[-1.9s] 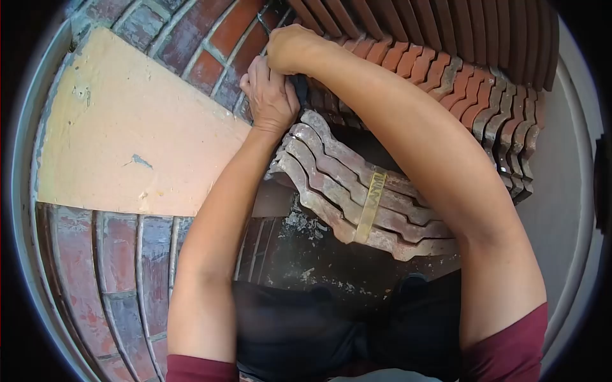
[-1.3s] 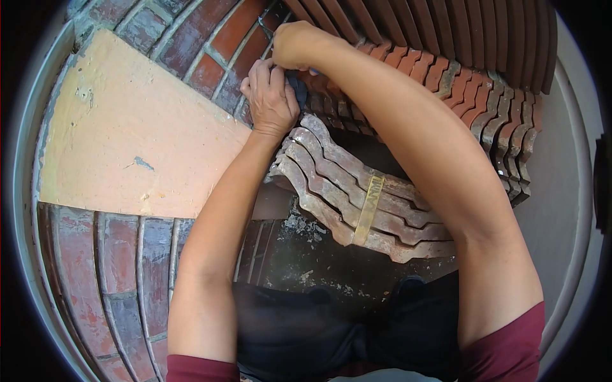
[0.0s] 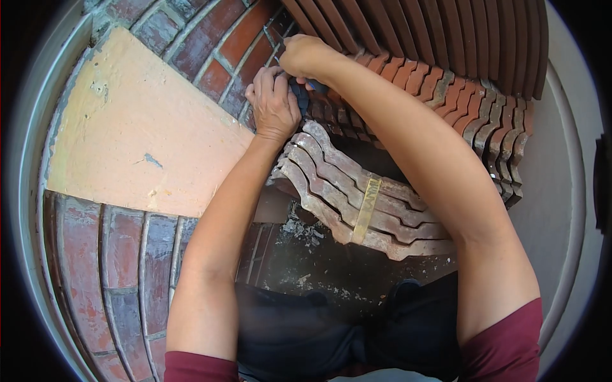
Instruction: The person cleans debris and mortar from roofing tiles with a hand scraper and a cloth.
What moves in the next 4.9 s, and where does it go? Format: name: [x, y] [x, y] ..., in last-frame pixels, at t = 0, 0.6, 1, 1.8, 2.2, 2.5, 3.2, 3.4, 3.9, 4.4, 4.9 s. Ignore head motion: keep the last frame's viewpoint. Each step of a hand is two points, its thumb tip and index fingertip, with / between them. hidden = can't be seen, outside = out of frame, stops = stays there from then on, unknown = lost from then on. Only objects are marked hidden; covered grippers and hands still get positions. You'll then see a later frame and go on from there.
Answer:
blue-handled metal scraper: [288, 50] [282, 35] [286, 43] [269, 33] [268, 32] [299, 41] [317, 63] [306, 63] [296, 42] [287, 38] hidden
dark blue-grey cloth: [300, 95] [301, 98] [303, 104] [303, 103] [300, 96] [298, 86] [290, 70] [283, 72] [293, 92] [288, 95] [292, 103]
left hand: [288, 91]/[286, 72] [289, 90]/[285, 69] [289, 90]/[285, 69] [289, 93]/[285, 72] [289, 92]/[286, 75] [286, 87]/[288, 70] [271, 37]/[268, 31] [256, 38]/[254, 31] [283, 36]/[290, 37] [269, 30]/[284, 30] [257, 36]/[279, 32]
right hand: [283, 67]/[289, 73] [278, 57]/[289, 46] [279, 69]/[289, 57] [266, 51]/[276, 45] [266, 55]/[273, 48] [313, 67]/[310, 56] [333, 88]/[329, 84] [317, 87]/[318, 80] [295, 63]/[291, 50] [283, 54]/[284, 51] [272, 56]/[278, 50]

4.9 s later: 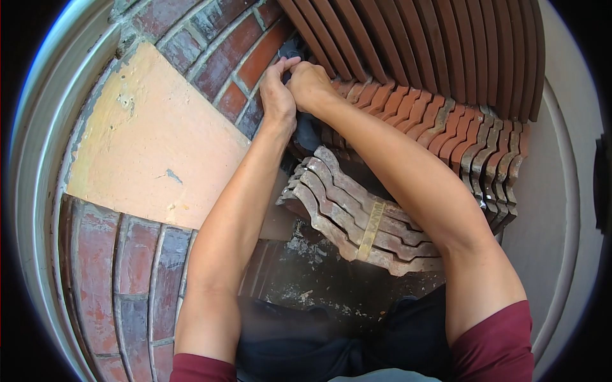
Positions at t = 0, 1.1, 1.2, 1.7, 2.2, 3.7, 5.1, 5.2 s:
dark blue-grey cloth: [303, 127] [306, 131] [307, 133] [309, 132] [311, 133] [283, 65] [305, 124] [303, 121]
left hand: [273, 62]/[293, 57] [290, 73]/[298, 69] [291, 75]/[299, 71] [292, 73]/[297, 68] [285, 71]/[294, 62] [293, 82]/[295, 75] [284, 66]/[288, 50] [289, 65]/[293, 54]
right hand: [286, 81]/[291, 75] [294, 92]/[294, 85] [299, 97]/[299, 89] [294, 87]/[299, 85] [297, 81]/[302, 78] [291, 94]/[296, 93] [305, 93]/[298, 81] [303, 89]/[298, 76]

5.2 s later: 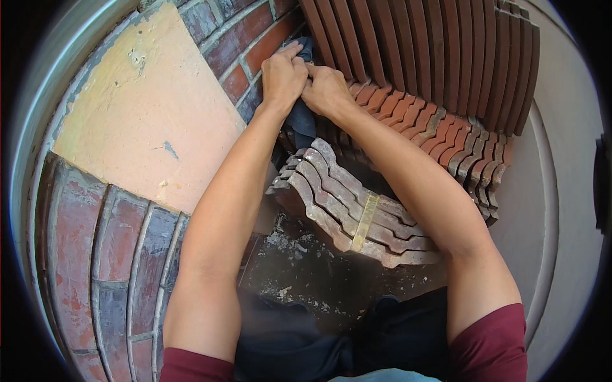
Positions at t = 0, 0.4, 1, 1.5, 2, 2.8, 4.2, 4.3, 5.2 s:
blue-handled metal scraper: [309, 64] [314, 69] [323, 78] [330, 85] [358, 83] [367, 76] stops
dark blue-grey cloth: [301, 113] [304, 116] [303, 111] [283, 111] [300, 90] [286, 64] [287, 65] [293, 61] [274, 47]
left hand: [296, 56]/[300, 47] [301, 54]/[306, 52] [295, 55]/[295, 55] [268, 65]/[265, 57] [282, 38]/[277, 37] [283, 87]/[292, 70] [284, 80]/[285, 71] [291, 75]/[286, 73] [307, 53]/[302, 48]
right hand: [306, 81]/[301, 69] [302, 80]/[301, 70] [296, 72]/[295, 68] [349, 100]/[338, 87] [372, 102]/[362, 80] [378, 97]/[371, 73] [378, 100]/[370, 74] [378, 100]/[370, 74] [381, 106]/[373, 73]

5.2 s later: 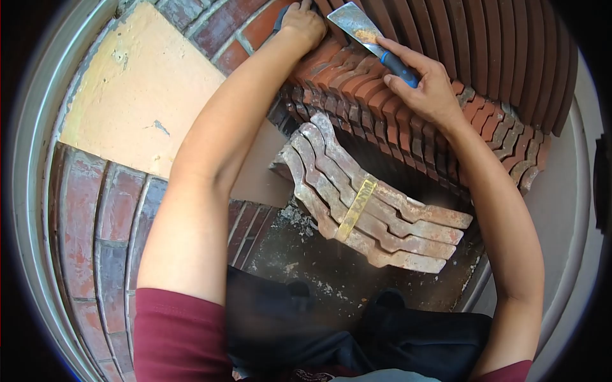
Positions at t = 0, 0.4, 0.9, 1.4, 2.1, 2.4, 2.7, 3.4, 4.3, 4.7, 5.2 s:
blue-handled metal scraper: [373, 43] [334, 48] [307, 43] [308, 38] hidden hidden hidden hidden [306, 33] [320, 46] [316, 46]
dark blue-grey cloth: [283, 19] [291, 46] [283, 50] [283, 50] [281, 51] [281, 50] [284, 49] [280, 50] [284, 48] [288, 35] [301, 21]
left hand: [318, 24]/[314, 20] [296, 69]/[302, 54] [303, 72]/[304, 63] [303, 73]/[303, 66] [303, 77]/[305, 68] [302, 75]/[305, 67] [304, 75]/[307, 66] [304, 75]/[305, 64] [302, 75]/[303, 61] [295, 69]/[289, 40] [300, 52]/[299, 28]
right hand: [390, 79]/[380, 42] [360, 78]/[349, 52] [306, 59]/[317, 47] [301, 52]/[310, 51] [297, 53]/[311, 48] [296, 50]/[310, 47] [293, 55]/[309, 49] [293, 45]/[311, 36] [299, 43]/[311, 40] [331, 68]/[338, 59] [322, 63]/[327, 61]

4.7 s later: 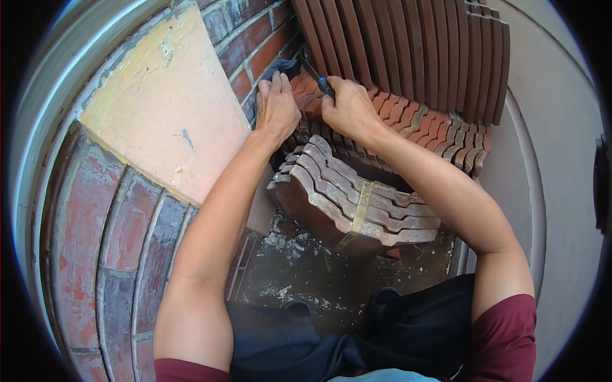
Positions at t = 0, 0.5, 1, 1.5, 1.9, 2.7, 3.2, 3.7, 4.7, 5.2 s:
blue-handled metal scraper: [318, 79] [312, 79] [302, 70] [295, 73] [289, 69] [293, 67] [289, 75] [290, 65] [295, 70] [294, 65]
dark blue-grey cloth: [281, 69] [292, 58] [297, 58] [293, 58] [288, 59] [287, 61] [285, 66] [289, 58] stops
left hand: [286, 99]/[281, 73] [290, 85]/[289, 64] [282, 76]/[293, 61] [288, 74]/[290, 70] [275, 68]/[283, 74] [288, 68]/[294, 68] [287, 81]/[290, 79] [291, 69]/[288, 69] [305, 70]/[298, 71] [305, 69]/[298, 70]
right hand: [329, 97]/[331, 90] [319, 93]/[319, 92] [298, 80]/[305, 71] [287, 85]/[294, 80] [277, 82]/[290, 75] [282, 78]/[290, 80] [285, 85]/[286, 87] [283, 74]/[289, 73] [288, 81]/[295, 84] [288, 78]/[296, 79]

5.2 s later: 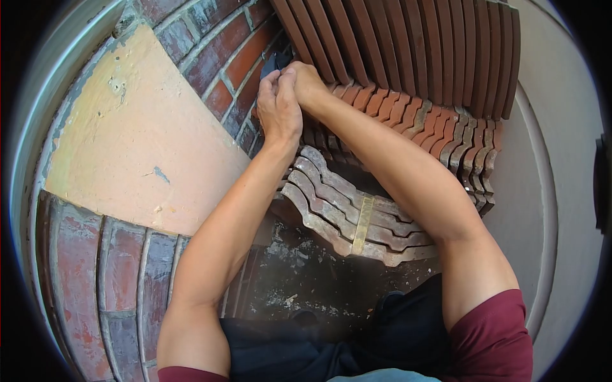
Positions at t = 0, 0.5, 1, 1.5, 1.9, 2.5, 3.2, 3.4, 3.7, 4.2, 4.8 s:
blue-handled metal scraper: [278, 67] hidden hidden hidden hidden [293, 89] [368, 94] [365, 99] [353, 89] [306, 94] [299, 88]
dark blue-grey cloth: [274, 63] [273, 55] [274, 55] [276, 52] [274, 53] [280, 88] [282, 82] [287, 82] [281, 100] [279, 108] [284, 103]
left hand: [290, 71]/[283, 72] [277, 65]/[277, 62] [280, 62]/[277, 64] [280, 65]/[279, 65] [278, 66]/[280, 67] [276, 91]/[260, 83] [281, 88]/[269, 89] [283, 81]/[277, 74] [266, 67]/[262, 70] [255, 63]/[252, 63] [260, 60]/[253, 61]
right hand: [273, 82]/[283, 82] [267, 71]/[275, 71] [270, 70]/[277, 72] [269, 70]/[278, 72] [270, 71]/[278, 73] [306, 106]/[299, 88] [395, 117]/[388, 92] [392, 119]/[385, 95] [374, 113]/[367, 88] [324, 115]/[320, 97] [311, 107]/[313, 95]

